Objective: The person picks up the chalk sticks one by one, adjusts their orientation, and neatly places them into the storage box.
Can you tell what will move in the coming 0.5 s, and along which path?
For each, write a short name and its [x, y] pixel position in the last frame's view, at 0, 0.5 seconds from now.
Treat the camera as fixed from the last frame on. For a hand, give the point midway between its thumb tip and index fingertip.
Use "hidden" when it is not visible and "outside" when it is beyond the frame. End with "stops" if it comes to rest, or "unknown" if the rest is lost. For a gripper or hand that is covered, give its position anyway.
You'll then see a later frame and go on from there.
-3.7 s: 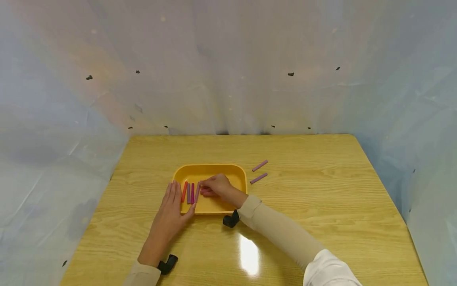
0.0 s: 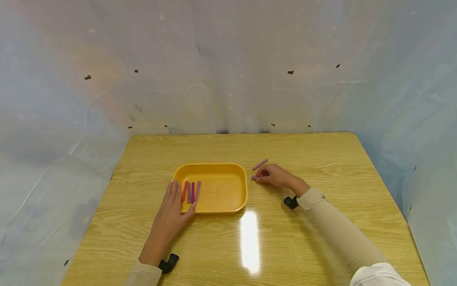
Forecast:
purple chalk stick: [258, 178] [262, 167]
right hand: [255, 179] [256, 166]

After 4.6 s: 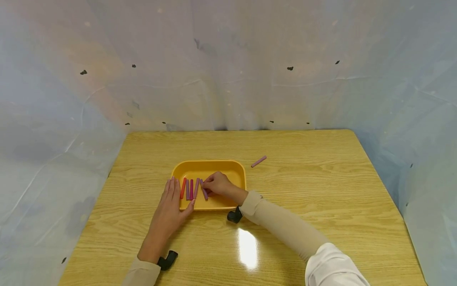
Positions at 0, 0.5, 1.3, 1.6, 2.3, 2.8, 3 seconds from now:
right hand: [198, 188] [198, 188] [197, 189] [197, 188] [198, 186] [200, 179] [204, 172]

